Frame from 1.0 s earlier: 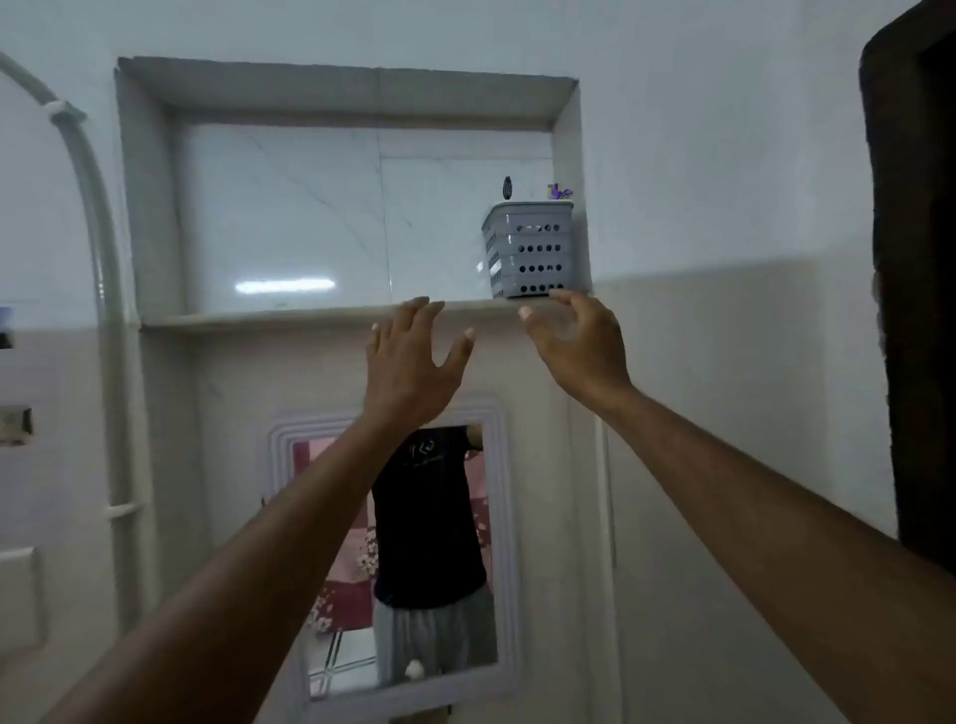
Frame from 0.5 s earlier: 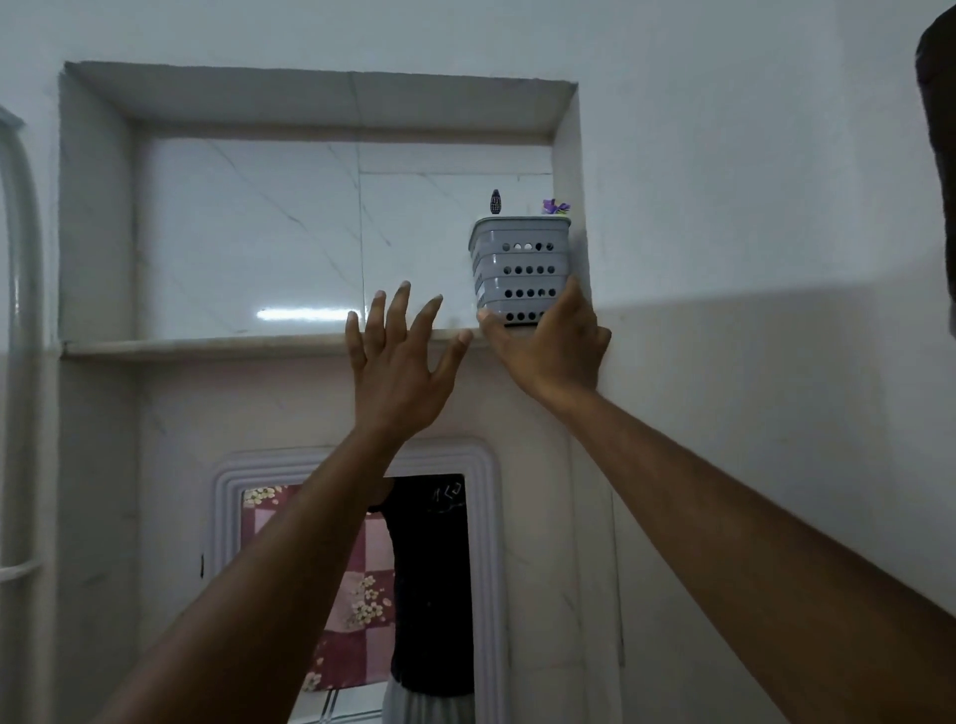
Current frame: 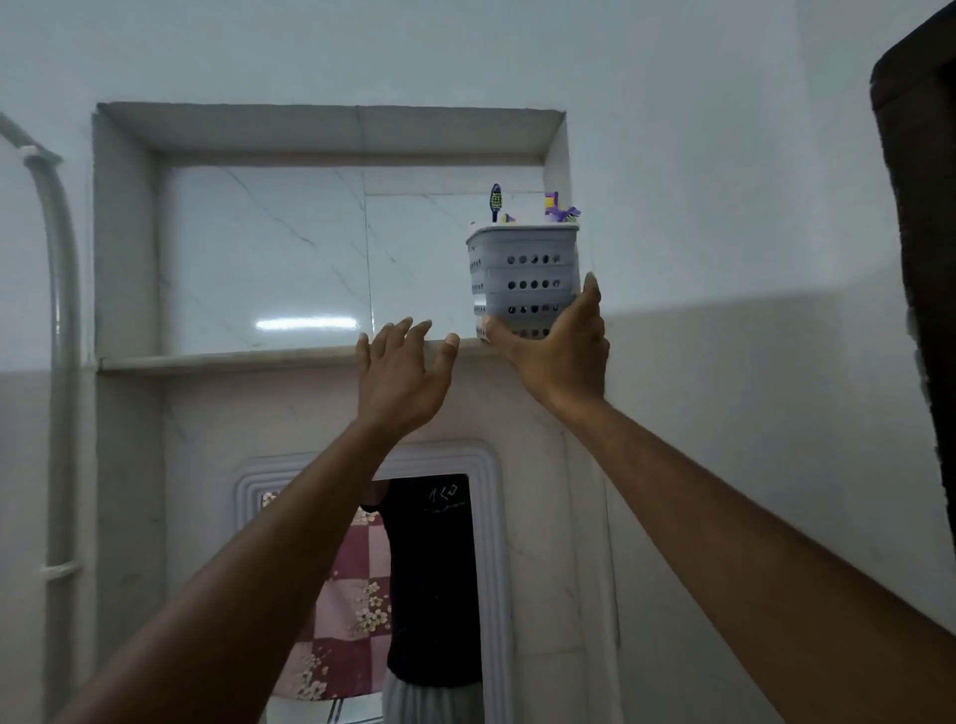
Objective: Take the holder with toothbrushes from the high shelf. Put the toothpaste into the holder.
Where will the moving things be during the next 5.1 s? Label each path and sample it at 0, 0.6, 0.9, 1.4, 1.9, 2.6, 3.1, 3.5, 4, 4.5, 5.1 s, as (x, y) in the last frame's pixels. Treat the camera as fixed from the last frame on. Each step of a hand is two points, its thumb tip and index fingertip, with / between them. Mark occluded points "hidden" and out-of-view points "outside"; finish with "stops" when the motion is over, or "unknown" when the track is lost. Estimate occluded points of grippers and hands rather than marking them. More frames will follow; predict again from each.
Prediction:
gray perforated toothbrush holder: (524, 279) (490, 512) outside outside outside outside outside outside outside outside outside
left hand: (449, 336)/(425, 319) (408, 531)/(397, 494) outside outside outside outside outside outside outside outside outside
right hand: (482, 316)/(585, 271) (426, 532)/(552, 466) outside/(533, 723) outside outside outside outside outside outside outside outside

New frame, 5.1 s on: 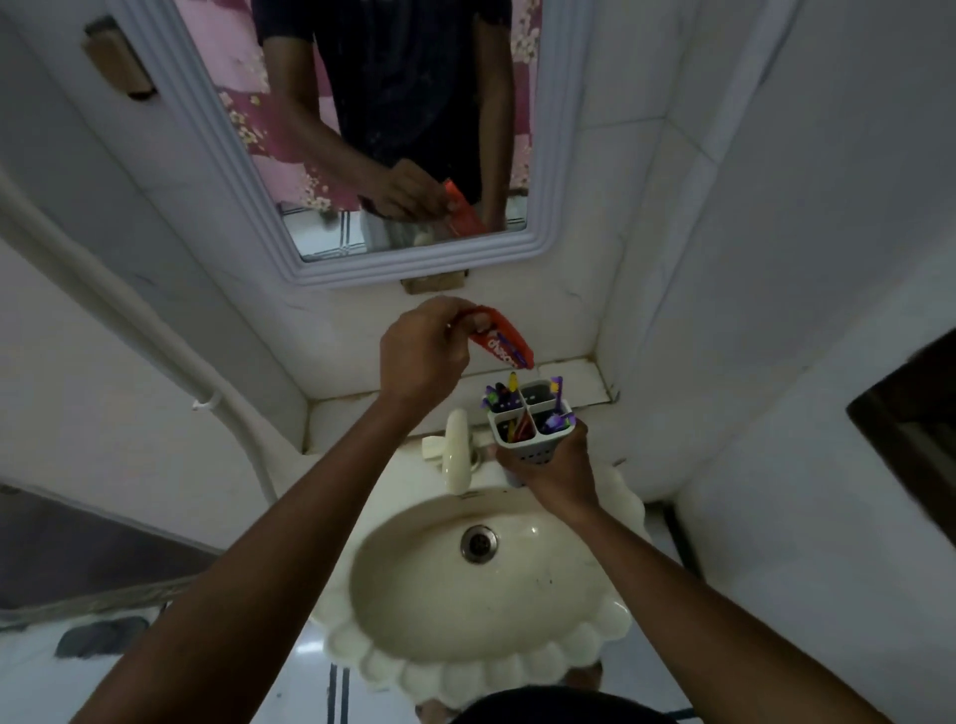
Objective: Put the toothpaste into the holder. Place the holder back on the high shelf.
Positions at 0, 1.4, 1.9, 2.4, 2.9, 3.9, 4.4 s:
gray perforated toothbrush holder: (532, 430) (528, 431) (549, 355) outside hidden hidden hidden
dark red toothpaste tube with white cap: (521, 427) (519, 423) (537, 326) outside hidden hidden hidden
orange-red toothpaste tube: (499, 337) (522, 382) (547, 283) outside hidden hidden hidden
left hand: (474, 312)/(475, 311) (466, 366)/(467, 362) (462, 343)/(447, 321) outside unknown
right hand: (492, 456)/(544, 420) (491, 455)/(553, 404) (509, 365)/(590, 316) outside unknown

